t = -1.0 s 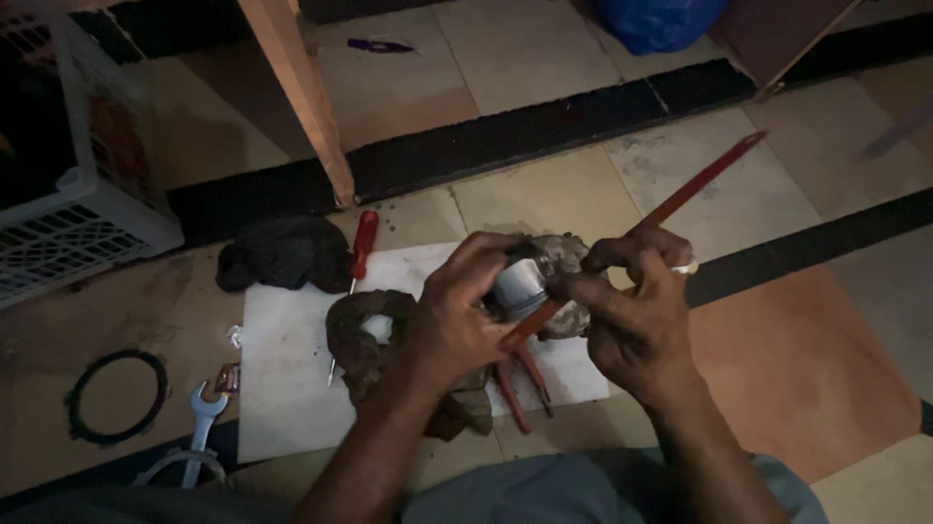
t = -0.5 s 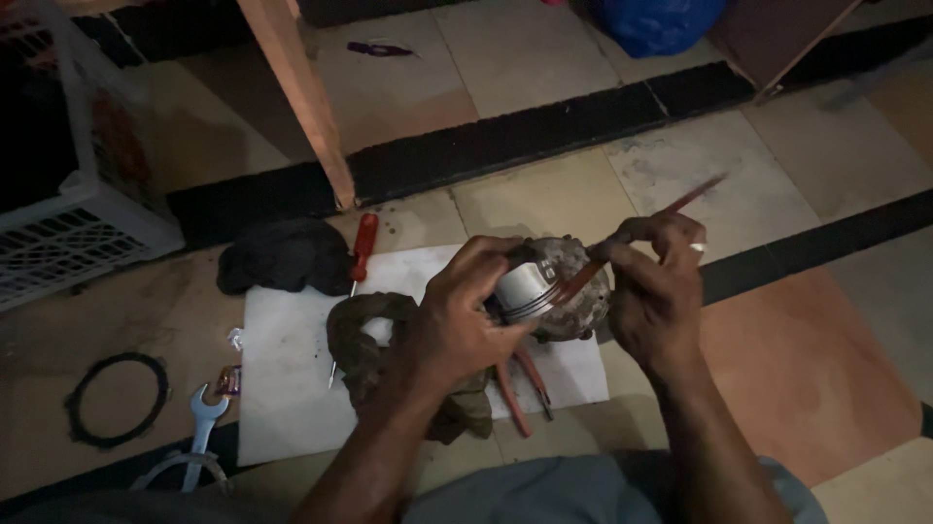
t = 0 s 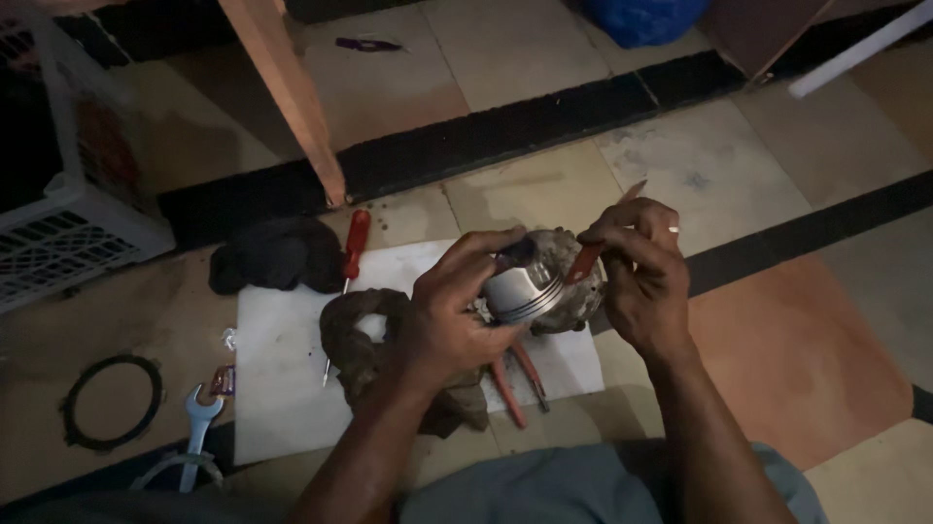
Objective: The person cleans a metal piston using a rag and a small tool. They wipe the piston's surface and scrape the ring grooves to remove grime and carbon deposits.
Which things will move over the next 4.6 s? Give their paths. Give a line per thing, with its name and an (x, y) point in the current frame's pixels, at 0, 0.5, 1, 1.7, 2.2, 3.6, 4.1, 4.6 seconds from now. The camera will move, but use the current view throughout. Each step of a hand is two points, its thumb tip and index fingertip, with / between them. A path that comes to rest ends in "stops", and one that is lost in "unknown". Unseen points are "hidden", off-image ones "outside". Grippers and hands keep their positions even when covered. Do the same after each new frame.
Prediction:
silver metal piston: (520, 287) (514, 285) (515, 291) (501, 308) (504, 304) (506, 289) (509, 293) (501, 295)
red hacksaw blade: (606, 233) (633, 233) (640, 236) (633, 237) (606, 249) (630, 243) (637, 236) (616, 255)
left hand: (532, 317)/(522, 257) (529, 317)/(519, 254) (526, 331)/(523, 244) (525, 326)/(514, 245) (535, 322)/(520, 246) (519, 324)/(519, 237) (530, 326)/(514, 242) (531, 317)/(509, 257)
right hand: (617, 250)/(590, 241) (621, 256)/(595, 251) (609, 262)/(582, 255) (565, 312)/(530, 304) (590, 300)/(549, 293) (625, 258)/(600, 252) (611, 257)/(591, 258) (591, 308)/(544, 294)

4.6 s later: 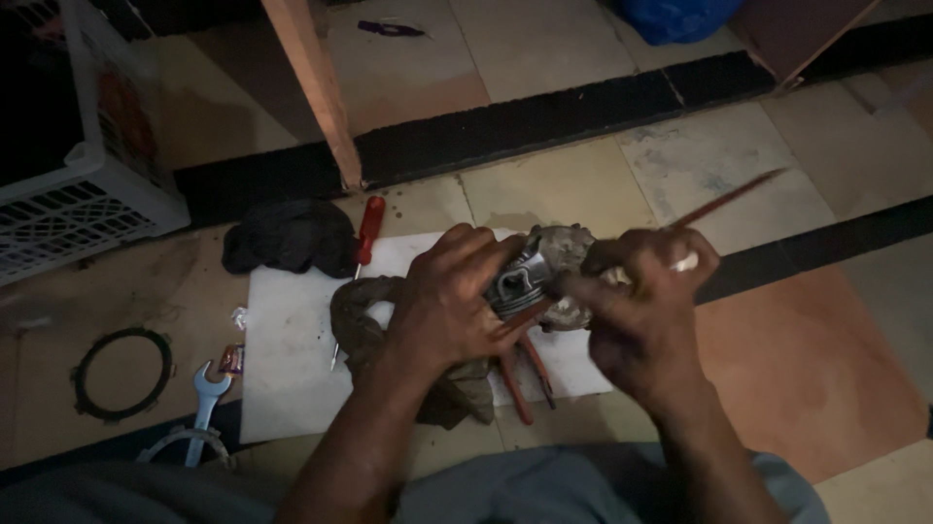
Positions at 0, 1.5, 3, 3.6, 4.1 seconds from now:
left hand: (548, 308)/(529, 246) (543, 323)/(535, 232) (539, 306)/(524, 228) (554, 312)/(527, 238) (548, 312)/(530, 240)
right hand: (610, 302)/(564, 285) (639, 255)/(610, 245) (642, 279)/(605, 270) (606, 299)/(577, 287) (623, 266)/(588, 249)

